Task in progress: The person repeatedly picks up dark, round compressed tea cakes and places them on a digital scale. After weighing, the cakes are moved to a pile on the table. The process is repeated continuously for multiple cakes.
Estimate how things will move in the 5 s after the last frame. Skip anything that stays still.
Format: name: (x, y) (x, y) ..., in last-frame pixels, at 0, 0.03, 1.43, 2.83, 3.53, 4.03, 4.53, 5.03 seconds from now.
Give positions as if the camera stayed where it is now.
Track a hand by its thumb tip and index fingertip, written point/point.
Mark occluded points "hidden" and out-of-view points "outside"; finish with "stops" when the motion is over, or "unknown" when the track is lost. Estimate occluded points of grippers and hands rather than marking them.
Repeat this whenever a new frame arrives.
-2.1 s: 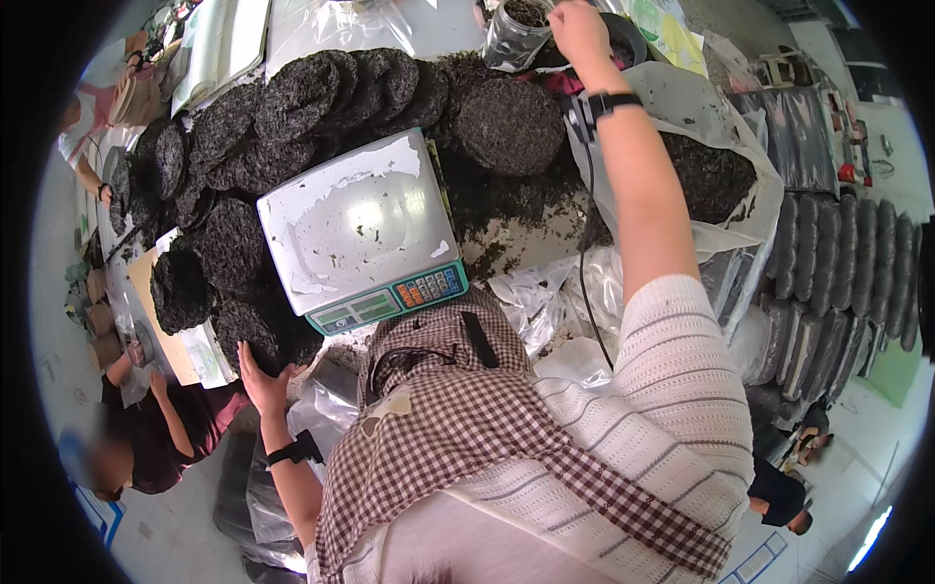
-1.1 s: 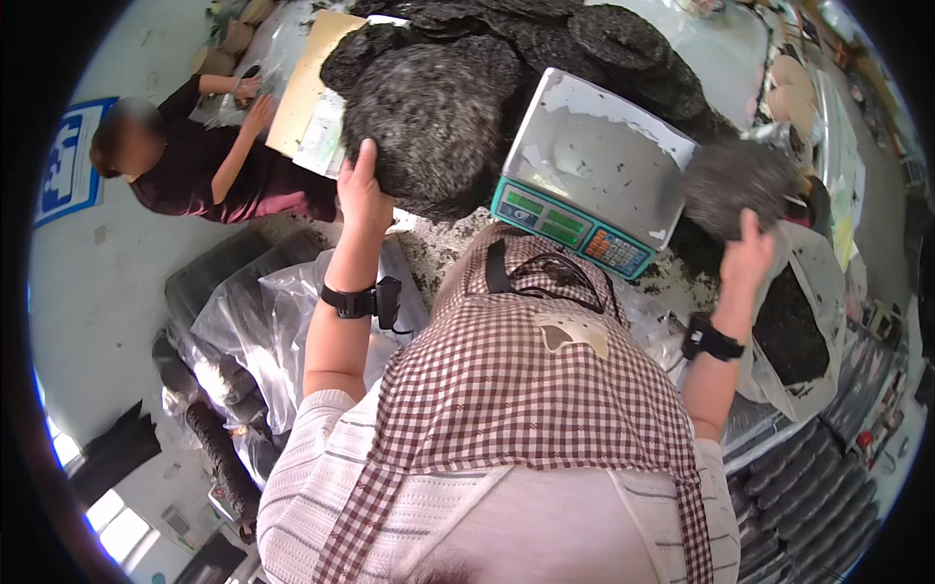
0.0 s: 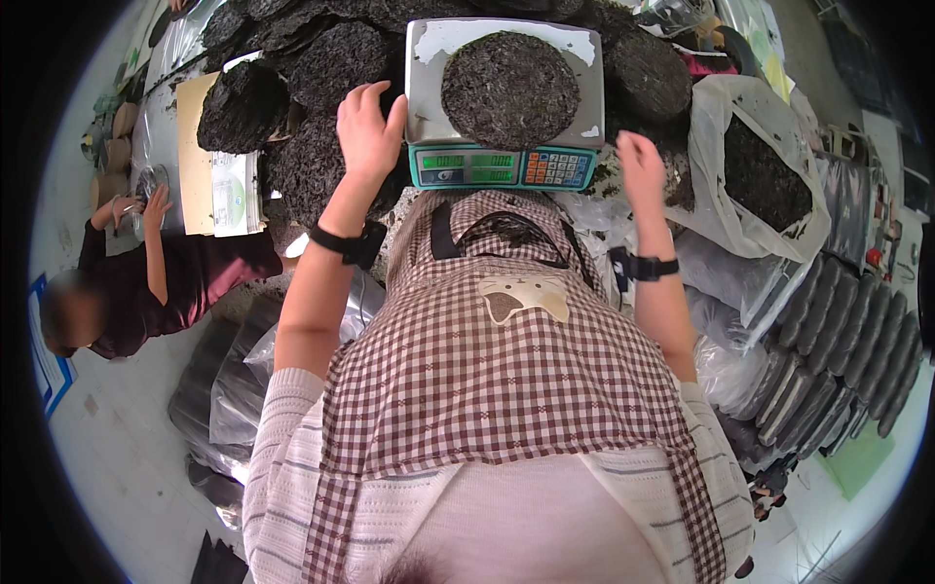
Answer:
dark round tea cake: (510, 89) (510, 89) (510, 89) (465, 44) outside stops
dark round tea cake: (647, 76) (647, 76) (647, 76) (647, 76) (647, 76) (645, 78) (640, 77) (706, 29)
left hand: (403, 101)/(383, 85) (418, 94)/(396, 78) (408, 94)/(391, 83) (423, 58)/(384, 41) (366, 143)/(345, 120) (444, 113)/(421, 86) (346, 180)/(329, 162) (554, 95)/(546, 73)
right hand: (620, 139)/(620, 135) (603, 126)/(606, 121) (753, 172)/(755, 175) (513, 37)/(521, 26) (661, 90)/(664, 87) (644, 92)/(648, 92) (660, 85)/(658, 88) (714, 45)/(712, 40)

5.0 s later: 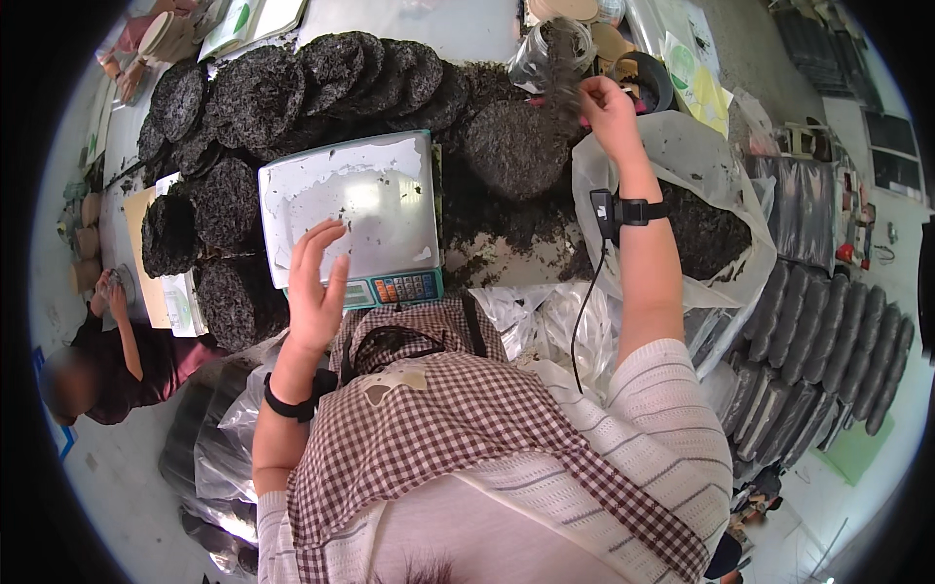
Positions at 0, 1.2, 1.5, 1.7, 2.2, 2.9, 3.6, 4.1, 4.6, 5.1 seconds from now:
dark round tea cake: (561, 80) (380, 187) (378, 175) (363, 182) (423, 199) (359, 231) (362, 216) (364, 212) (364, 212) (365, 202)
left hand: (345, 257)/(341, 230) (380, 234)/(376, 214) (361, 228)/(361, 211) (344, 223)/(351, 200) (269, 330)/(226, 297) (216, 292)/(231, 288) (190, 267)/(184, 256) (171, 203)/(153, 205) (163, 210)/(148, 209) (339, 240)/(307, 200)
right hand: (577, 96)/(577, 88) (572, 29)/(578, 26) (572, 19)/(570, 19) (412, 236)/(385, 161) (431, 219)/(445, 194) (379, 290)/(337, 279) (366, 285)/(334, 267) (516, 289)/(526, 278) (522, 313)/(531, 305) (389, 223)/(418, 201)

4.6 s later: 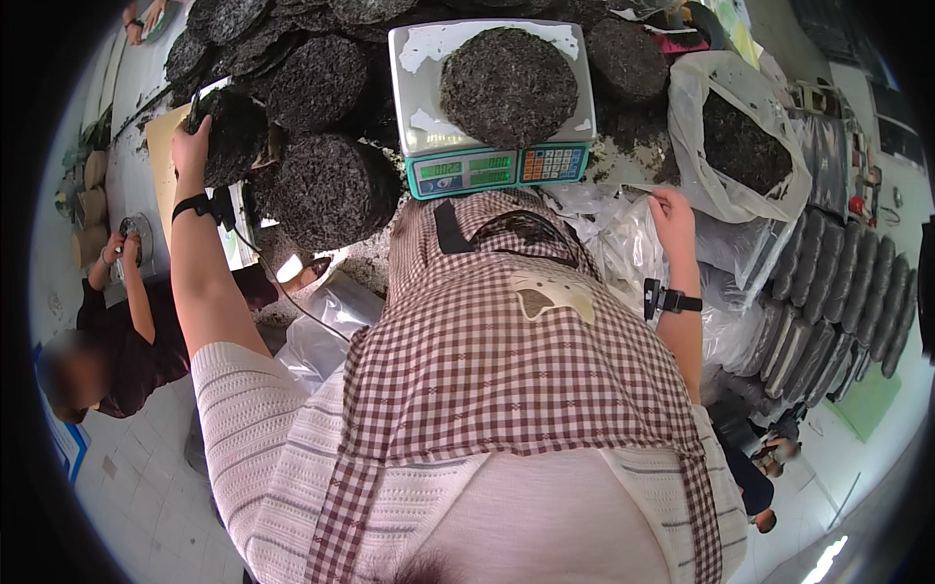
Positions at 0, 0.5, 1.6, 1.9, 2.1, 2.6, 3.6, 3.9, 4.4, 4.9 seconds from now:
dark round tea cake: (508, 86) (501, 82) outside outside (246, 10) stops
dark round tea cake: (628, 60) (628, 60) (628, 60) (628, 60) (628, 60) (615, 60) (517, 102) (457, 81) (498, 76) (487, 72)
dark round tea cake: (329, 190) (329, 190) (329, 190) (329, 190) (329, 190) (320, 182) (360, 124) hidden hidden hidden
left hand: (204, 117)/(181, 123) (480, 112)/(451, 65) (380, 204)/(315, 185) (385, 200)/(316, 181) (382, 208)/(317, 189) (357, 210)/(303, 186) (407, 144)/(431, 140) (420, 152)/(444, 155) (318, 184)/(298, 174) (434, 73)/(384, 62)
right hand: (650, 200)/(655, 193) (534, 101)/(560, 86) outside outside outside (612, 99)/(626, 67) (602, 81)/(547, 6) (526, 48)/(518, 12) (599, 143)/(604, 118) (543, 63)/(566, 85)

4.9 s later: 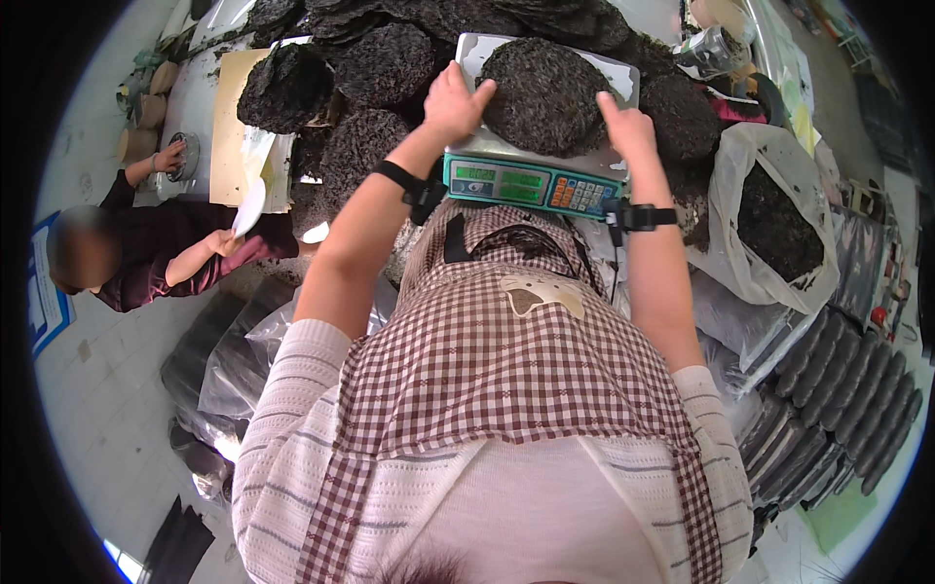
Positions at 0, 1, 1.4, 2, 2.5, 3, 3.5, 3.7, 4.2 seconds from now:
dark round tea cake: (544, 96) outside stops
dark round tea cake: (365, 155) (365, 155) (380, 153) (311, 144) (508, 108) (564, 95) (563, 97) (559, 98) (559, 104)
dark round tea cake: (679, 117) (679, 117) (678, 117) (749, 112) hidden hidden hidden hidden hidden
left hand: (494, 85)/(452, 63) (358, 122)/(351, 110) (389, 222)/(361, 147) (278, 176)/(270, 164) (450, 99)/(445, 87) (508, 79)/(512, 60) (515, 137)/(509, 129) (525, 145)/(518, 137) (493, 128)/(495, 129)
right hand: (596, 99)/(615, 127) (706, 189)/(713, 177) (659, 145)/(683, 123) (749, 138)/(751, 136) (577, 99)/(562, 94) (613, 104)/(589, 103) (551, 150)/(561, 99) (562, 145)/(564, 107) (562, 142)/(563, 110)

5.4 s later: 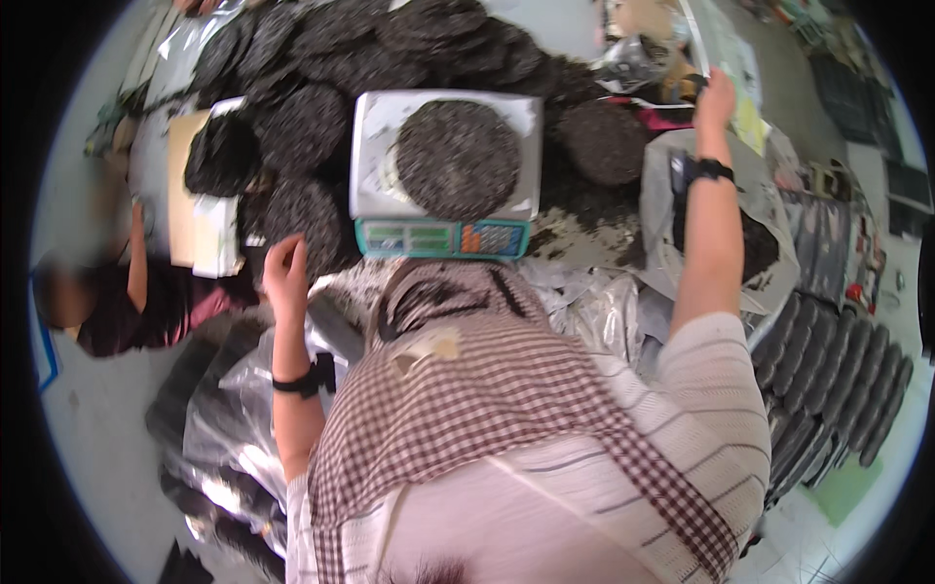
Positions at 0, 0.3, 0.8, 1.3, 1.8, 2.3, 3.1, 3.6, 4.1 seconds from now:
dark round tea cake: (457, 159) (457, 159) (331, 54) (274, 33) stops
dark round tea cake: (302, 223) (302, 223) (302, 223) (302, 223) (301, 212) (253, 195) (411, 157) (452, 157) (452, 157)
dark round tea cake: (602, 142) (602, 142) (602, 142) (602, 142) (607, 141) (603, 142) (536, 158) hidden hidden
left hand: (303, 240)/(302, 233) (326, 155)/(321, 150) (297, 72)/(282, 80) (323, 235)/(298, 192) (312, 267)/(295, 210) (213, 235)/(223, 214) (353, 163)/(359, 147) (313, 200)/(294, 185) (323, 185)/(310, 170)
right hand: (712, 73)/(707, 69) (595, 133)/(585, 136) (538, 163)/(551, 147) (647, 216)/(649, 214) (593, 179)/(611, 148) (608, 177)/(614, 147) (576, 157)/(572, 146) (538, 156)/(575, 136) (615, 185)/(609, 190)

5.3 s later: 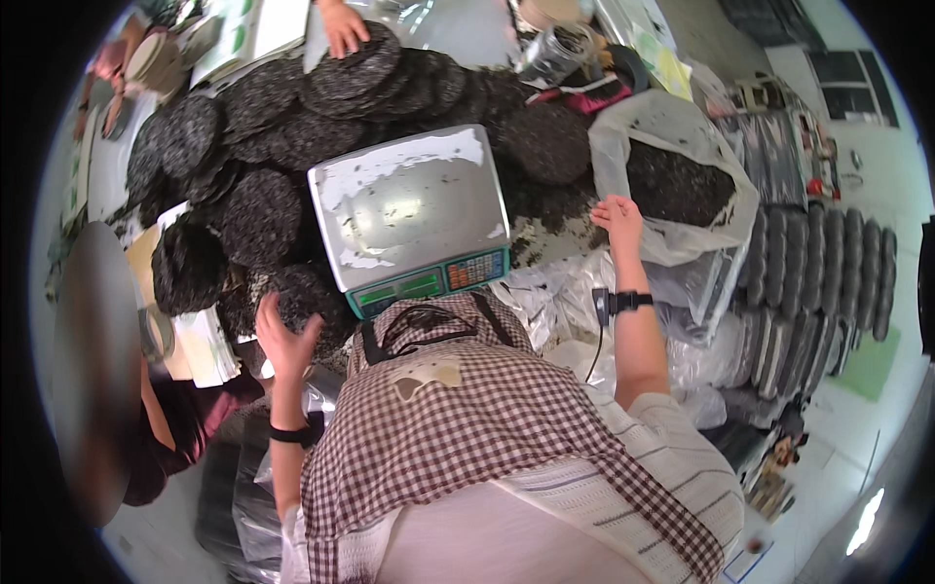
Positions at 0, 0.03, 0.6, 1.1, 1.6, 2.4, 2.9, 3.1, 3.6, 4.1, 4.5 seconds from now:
dark round tea cake: (304, 304) (304, 304) (289, 302) (281, 299) (375, 239) (422, 213) (410, 210) (400, 211) (204, 121) stops
dark round tea cake: (546, 142) (546, 142) (542, 140) (564, 133) (429, 201) hidden hidden hidden hidden hidden hidden
left hand: (314, 319)/(275, 293) (322, 325)/(278, 296) (323, 346)/(281, 297) (300, 339)/(288, 310) (316, 256)/(307, 240) (293, 314)/(270, 301) (382, 231)/(352, 223) (372, 240)/(332, 225) (214, 176)/(222, 179) (334, 341)/(287, 297) (322, 340)/(295, 310)
right hand: (607, 197)/(606, 195) (605, 197)/(606, 196) (541, 171)/(548, 148) (588, 142)/(593, 134) (436, 188)/(414, 184) (603, 195)/(596, 194) (442, 188)/(464, 173) (438, 185)/(455, 160) (558, 165)/(550, 157) (535, 176)/(544, 145) (532, 169)/(541, 151)

